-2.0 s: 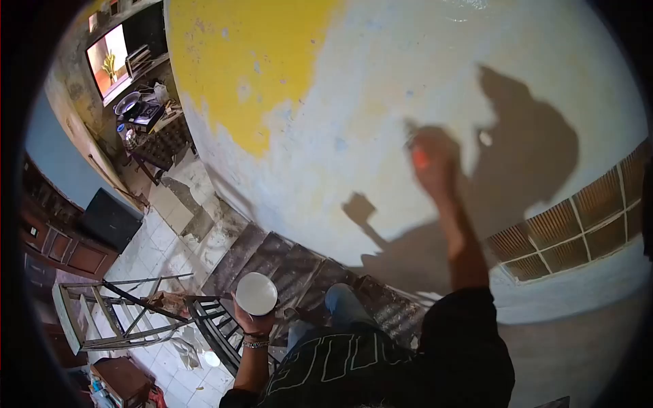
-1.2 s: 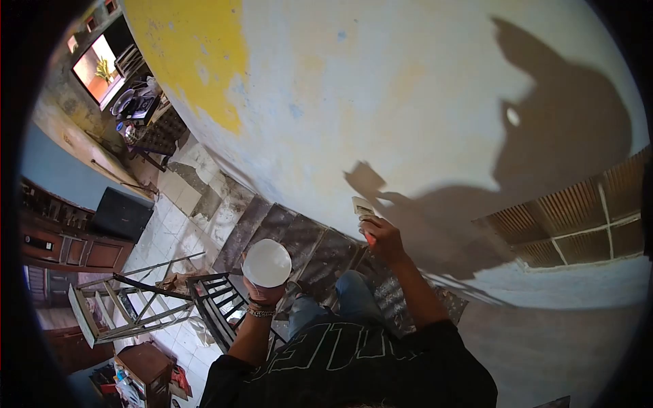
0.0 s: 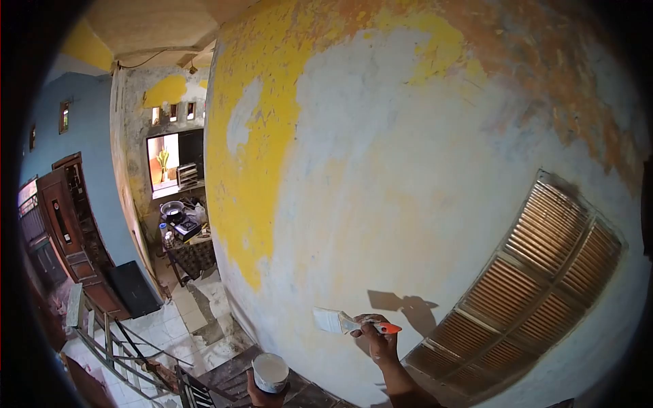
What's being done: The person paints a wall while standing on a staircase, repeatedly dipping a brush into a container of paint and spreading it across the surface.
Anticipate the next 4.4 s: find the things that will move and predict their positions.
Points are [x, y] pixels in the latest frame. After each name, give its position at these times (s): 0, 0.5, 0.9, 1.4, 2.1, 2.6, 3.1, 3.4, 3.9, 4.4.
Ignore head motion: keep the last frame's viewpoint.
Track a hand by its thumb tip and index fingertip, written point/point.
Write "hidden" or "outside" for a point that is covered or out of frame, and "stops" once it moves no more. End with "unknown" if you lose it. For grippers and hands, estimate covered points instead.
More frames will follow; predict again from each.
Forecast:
small white paint container: [270, 373] [282, 360] [300, 350] [320, 349] [368, 366] [373, 374] [358, 385] [375, 389] outside outside
paintbrush with orange-tipped handle: [352, 324] [338, 331] [349, 319] [345, 327] [429, 383] [431, 392] outside outside outside hidden
left hand: [287, 382]/[268, 365] [265, 361]/[278, 352] [271, 347]/[295, 338] [295, 346]/[314, 338] [351, 356]/[371, 355] [356, 362]/[378, 361] [347, 374]/[374, 379] [365, 379]/[386, 384] [403, 403]/[425, 407] outside
right hand: [365, 326]/[362, 321] [359, 336]/[353, 328] [371, 310]/[366, 303] [339, 326]/[342, 325] [427, 390]/[430, 383] [441, 404]/[446, 394] outside outside outside unknown

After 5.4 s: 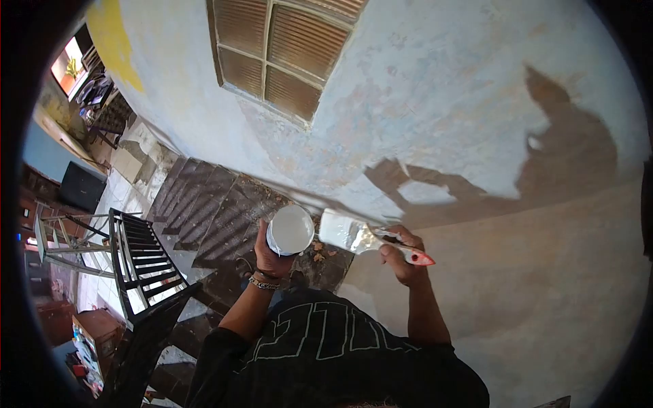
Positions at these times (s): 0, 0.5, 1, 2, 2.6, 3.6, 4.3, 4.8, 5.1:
small white paint container: [290, 231] [234, 267] [220, 272] [220, 269] [217, 270] [241, 261] [279, 243] [283, 246] [291, 226]
paintbrush with orange-tipped handle: [369, 240] [371, 173] [364, 172] [381, 123] [375, 113] [439, 153] [484, 187] [471, 92] [376, 215]
left hand: [260, 220]/[287, 214] [211, 268]/[227, 253] [199, 274]/[215, 258] [199, 270]/[215, 257] [194, 269]/[211, 256] [213, 253]/[238, 244] [248, 231]/[277, 225] [253, 233]/[280, 227] [258, 214]/[285, 206]
right hand: [381, 248]/[379, 236] [374, 184]/[374, 173] [373, 182]/[363, 167] [382, 141]/[374, 122] [367, 121]/[368, 108] [431, 167]/[434, 155] [472, 183]/[479, 170] [460, 97]/[470, 85] [389, 207]/[387, 206]

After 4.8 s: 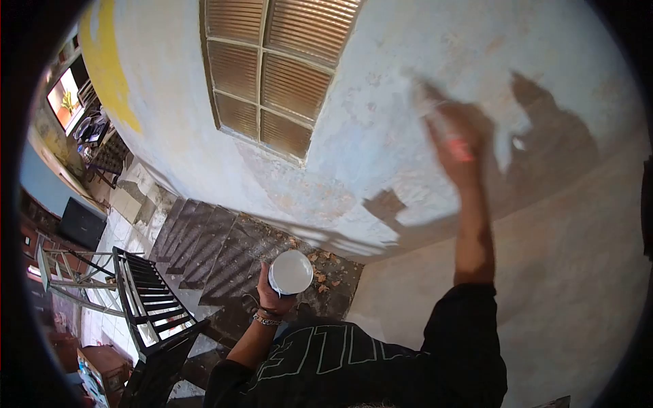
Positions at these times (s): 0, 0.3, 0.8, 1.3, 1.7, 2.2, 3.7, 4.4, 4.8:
small white paint container: [290, 273] [295, 255] [326, 238] [366, 202] [370, 197] [321, 226] [275, 254] [263, 257] [262, 253]
paintbrush with orange-tipped handle: [437, 117] [368, 233] [371, 229] [440, 217] [446, 179] [451, 159] [601, 107] [505, 150] [603, 130]
left hand: [261, 264]/[285, 257] [264, 246]/[289, 237] [298, 227]/[325, 222] [337, 191]/[363, 190] [341, 186]/[367, 186] [294, 217]/[320, 210] [248, 247]/[272, 238] [238, 253]/[255, 241] [246, 254]/[251, 241]
right hand: [428, 124]/[435, 112] [378, 225]/[377, 224] [369, 234]/[371, 225] [447, 228]/[448, 213] [455, 184]/[455, 180] [453, 164]/[459, 153] [593, 107]/[606, 106] [492, 150]/[497, 136] [595, 119]/[602, 120]

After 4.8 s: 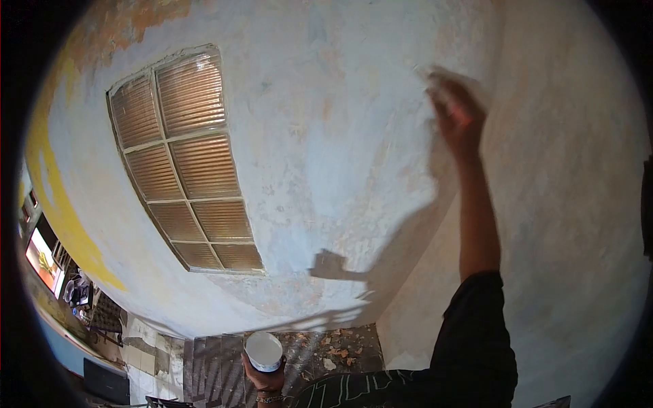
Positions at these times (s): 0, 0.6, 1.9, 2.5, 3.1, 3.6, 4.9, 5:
small white paint container: [263, 352] [262, 354] [270, 369] [281, 365] [273, 371] stops
paintbrush with orange-tipped handle: [441, 94] [395, 90] [342, 286] [361, 251] [319, 196] [316, 269] [337, 246] [332, 240]
left hand: [250, 356]/[251, 346] [240, 357]/[252, 344] [287, 374]/[254, 365] [258, 369]/[272, 356] [252, 377]/[265, 363] stops
right hand: [427, 94]/[434, 88] [384, 96]/[392, 87] [346, 290]/[342, 286] [366, 265]/[361, 258] [315, 200]/[317, 191] [320, 274]/[315, 272] [332, 251]/[333, 245] [334, 244]/[335, 238]

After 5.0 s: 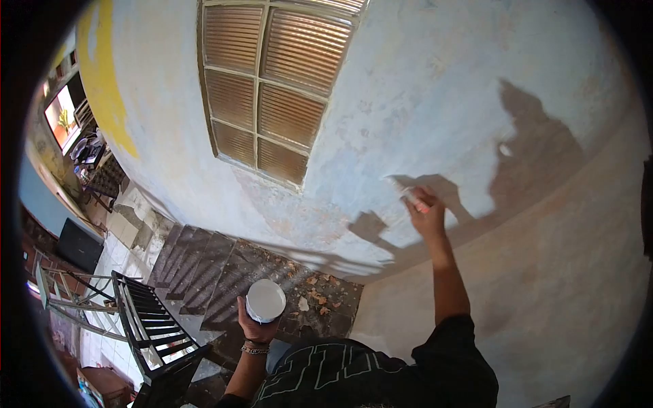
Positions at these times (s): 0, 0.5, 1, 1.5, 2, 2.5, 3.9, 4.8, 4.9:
small white paint container: [265, 302] [259, 298] [247, 299] [250, 301] [248, 296] [251, 294] [243, 271] [255, 264] [256, 263]
paintbrush with orange-tipped handle: [407, 194] [388, 136] [327, 216] [338, 172] [465, 55] [412, 132] [274, 243] [260, 256] [263, 256]
left hand: [237, 298]/[258, 288] [232, 297]/[251, 285] [220, 297]/[242, 286] [224, 299]/[244, 288] [222, 294]/[241, 284] [224, 293]/[245, 282] [222, 262]/[237, 258] [241, 259]/[252, 256] [243, 258]/[254, 255]
right hand: [407, 198]/[412, 193] [382, 143]/[387, 135] [328, 228]/[326, 224] [340, 181]/[333, 177] [453, 54]/[464, 42] [409, 135]/[414, 128] [284, 246]/[285, 237] [264, 260]/[261, 255] [268, 260]/[264, 256]

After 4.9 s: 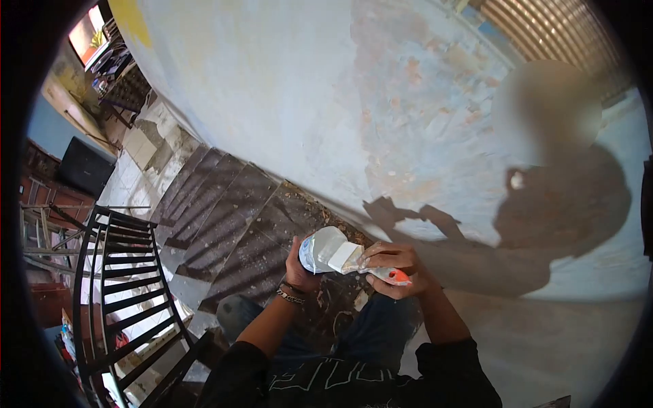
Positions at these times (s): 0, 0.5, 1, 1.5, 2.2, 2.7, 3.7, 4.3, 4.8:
small white paint container: [321, 251] [339, 241] [353, 244] [353, 237] [353, 219] [314, 231] [281, 240] [281, 237] hidden
paintbrush with orange-tipped handle: [363, 265] [387, 273] [418, 250] [428, 252] [416, 261] [449, 165] [443, 78] [520, 159] [514, 204]
left hand: [295, 237]/[320, 233] [314, 233]/[341, 226] [321, 237]/[350, 228] [322, 228]/[349, 221] [320, 211]/[351, 202] [285, 224]/[311, 215] [253, 234]/[279, 224] [255, 232]/[277, 224] unknown
right hand: [373, 277]/[368, 268] [396, 283]/[394, 272] [432, 242]/[428, 238] [446, 252]/[444, 239] [427, 275]/[434, 258] [451, 179]/[464, 158] [452, 91]/[474, 81] [516, 180]/[535, 174] [496, 224]/[504, 223]

